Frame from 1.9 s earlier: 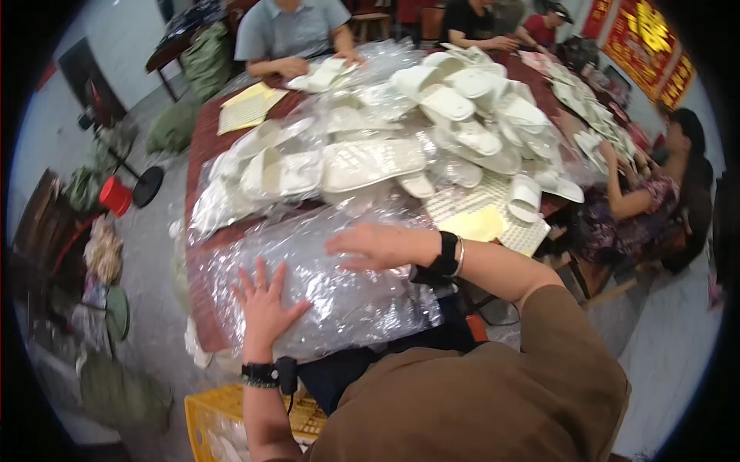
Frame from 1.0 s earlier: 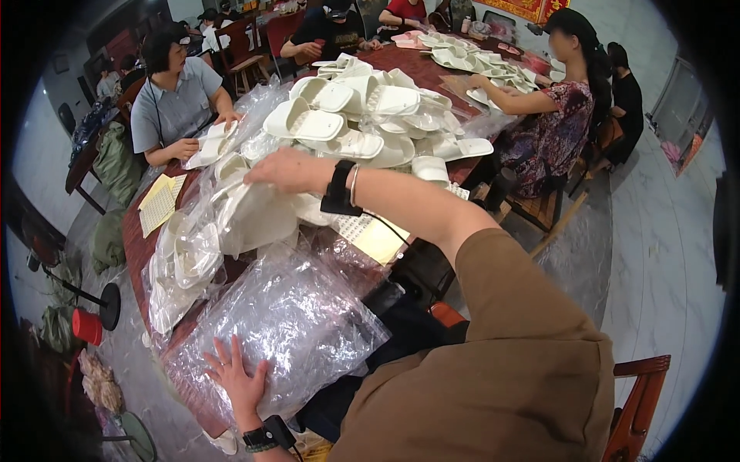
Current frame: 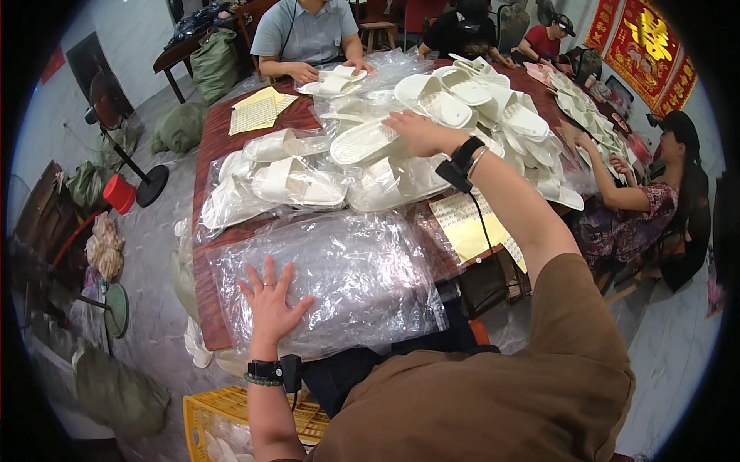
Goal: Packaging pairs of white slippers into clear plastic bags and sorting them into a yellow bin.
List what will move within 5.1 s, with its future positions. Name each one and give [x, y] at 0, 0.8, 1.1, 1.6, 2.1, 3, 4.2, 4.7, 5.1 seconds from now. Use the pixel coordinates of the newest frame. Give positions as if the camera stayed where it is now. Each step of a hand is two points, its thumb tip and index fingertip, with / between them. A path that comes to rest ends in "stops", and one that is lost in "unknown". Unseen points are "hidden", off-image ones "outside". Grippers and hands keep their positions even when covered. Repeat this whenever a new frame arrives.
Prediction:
pair of white slippers: [399, 184] [375, 170] [411, 133] [306, 281] [331, 286] [322, 279] [318, 278] [453, 207] [371, 178]
clear plastic bag: [399, 185] [375, 174] [400, 115] [308, 281] [330, 285] [324, 281] [325, 274] [319, 272] [330, 285]
right hand: [410, 142]/[387, 120] [397, 171]/[408, 161] [425, 79]/[416, 90] [304, 317]/[302, 300] [320, 353]/[309, 339] [397, 277]/[359, 281] [311, 279]/[308, 266] [470, 209]/[457, 200] [407, 190]/[399, 174]

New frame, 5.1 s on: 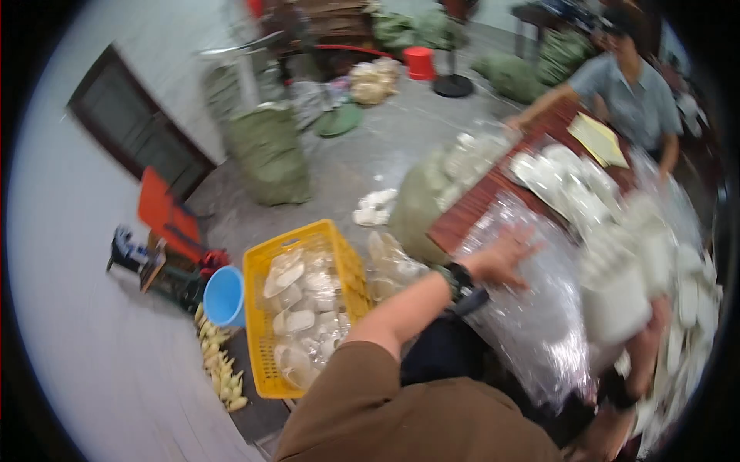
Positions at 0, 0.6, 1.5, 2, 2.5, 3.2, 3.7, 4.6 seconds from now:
pair of white slippers: [624, 277] [532, 295] stops
left hand: [520, 288]/[537, 239] [526, 291]/[545, 253] [515, 289]/[535, 250] [518, 289]/[535, 250] unknown
right hand: [633, 312]/[639, 296] [530, 300]/[533, 284] [601, 357]/[605, 350] [607, 362]/[610, 358] stops

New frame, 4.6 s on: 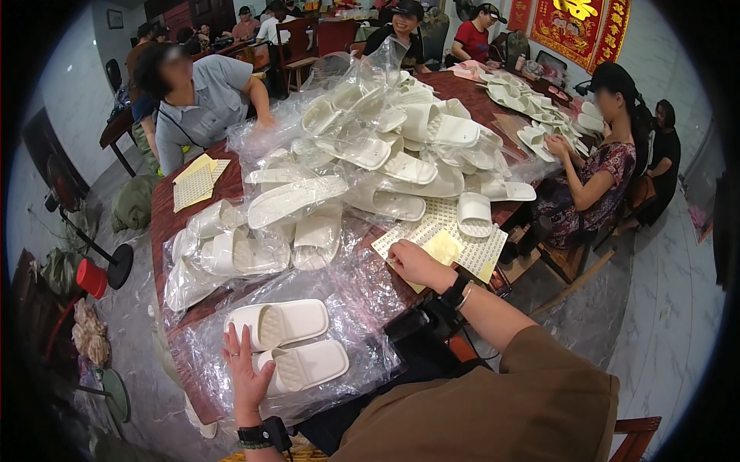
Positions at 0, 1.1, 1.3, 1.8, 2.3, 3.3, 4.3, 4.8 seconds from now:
right hand: [394, 261]/[393, 258] [393, 261]/[394, 259] [393, 261]/[395, 260] [395, 262]/[398, 260] [397, 257]/[398, 255] [392, 254]/[394, 255] [297, 321]/[295, 318] [293, 315]/[288, 303]

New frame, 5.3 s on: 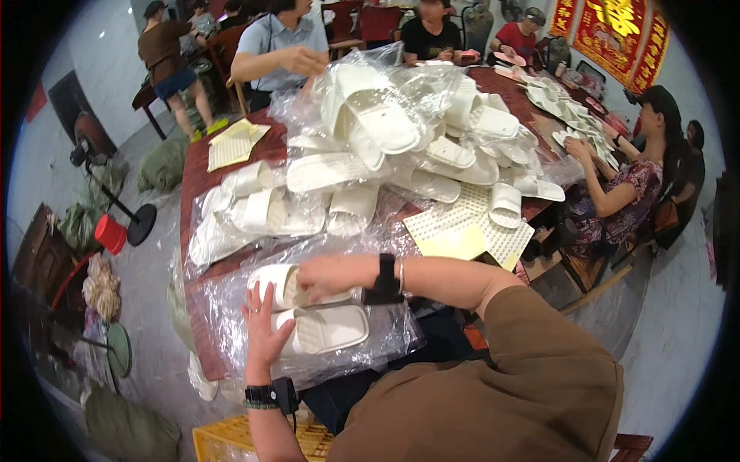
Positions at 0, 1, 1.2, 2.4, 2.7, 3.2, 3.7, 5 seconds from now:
pair of white slippers: [308, 310] [502, 120] [509, 102] hidden hidden hidden hidden hidden
pair of white slippers: [370, 113] [370, 113] [370, 113] [370, 113] [370, 113] [268, 148] [271, 121] [302, 285]
clear plastic bag: [372, 110] [372, 110] [372, 110] [372, 110] [372, 110] [260, 149] [262, 123] [296, 292]
left hand: [296, 323]/[272, 285] [274, 312]/[257, 284] [276, 314]/[257, 286] [279, 308]/[259, 281] [287, 312]/[266, 287] [284, 305]/[265, 281] unknown
right hand: [316, 301]/[310, 287] [517, 114]/[510, 107] [534, 90]/[531, 91] [385, 204]/[374, 195] [350, 229]/[334, 216] [290, 173]/[287, 111] [289, 143]/[291, 109] [353, 273]/[340, 258]

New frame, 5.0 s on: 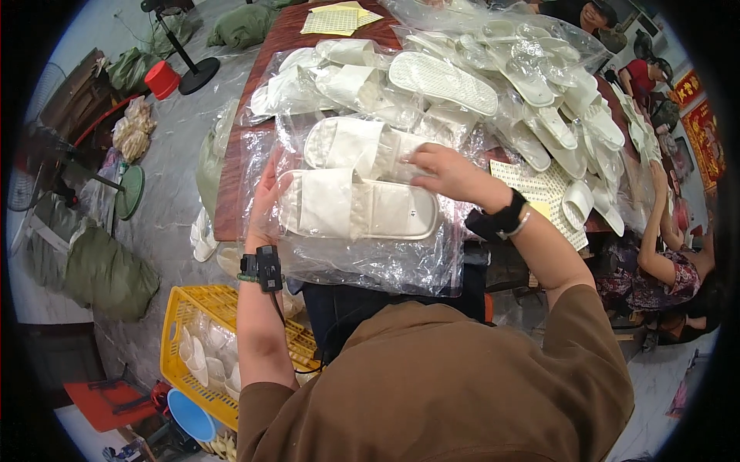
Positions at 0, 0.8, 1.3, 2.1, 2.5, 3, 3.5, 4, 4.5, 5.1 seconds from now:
pair of white slippers: [361, 179] [351, 178] [343, 193] [342, 200] [346, 201] [353, 201] [378, 201] [420, 158] [391, 201] [348, 187]
clear plastic bag: [353, 182] [340, 179] [336, 194] [334, 203] [343, 204] [346, 203] [348, 206] [272, 194] [351, 207] [351, 207]
left hand: [293, 176]/[282, 151] [245, 166]/[276, 145] [231, 176]/[265, 150] [230, 170]/[270, 144] [281, 169]/[265, 122] [298, 199]/[293, 159] [317, 191]/[301, 156] [326, 201]/[305, 154] [263, 173]/[257, 147] [258, 170]/[278, 155]
right hand: [421, 189]/[414, 169] [353, 203]/[364, 161] [357, 188]/[360, 185] [354, 204]/[356, 198] [354, 205]/[360, 201] [357, 203]/[361, 198] [384, 202]/[389, 200] [490, 190]/[470, 165] [400, 202]/[393, 194] [359, 194]/[357, 187]

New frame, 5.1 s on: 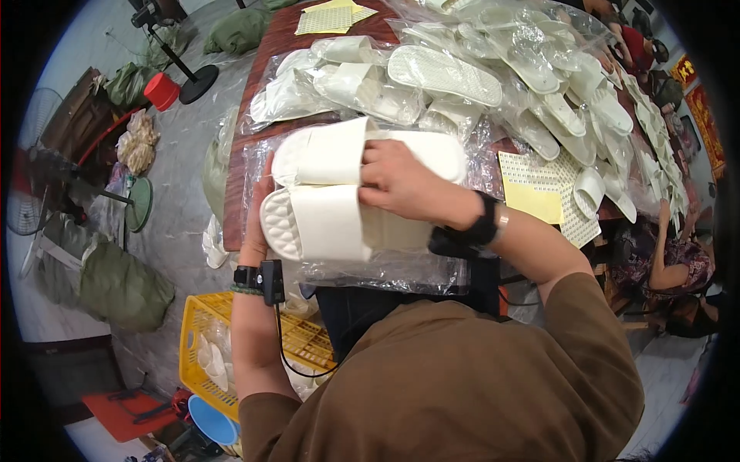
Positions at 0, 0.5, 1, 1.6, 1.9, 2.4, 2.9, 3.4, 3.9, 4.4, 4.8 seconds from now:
left hand: [259, 179]/[279, 160] [352, 204]/[341, 158] [352, 210]/[343, 159] unknown
right hand: [364, 196]/[361, 189] [363, 198]/[354, 183] [431, 136]/[415, 111] [396, 165]/[389, 156] [390, 166]/[386, 160] [391, 162]/[391, 156] [390, 163]/[389, 160] [402, 163]/[402, 159] [435, 170]/[432, 166] [427, 170]/[418, 160] [429, 173]/[418, 157]

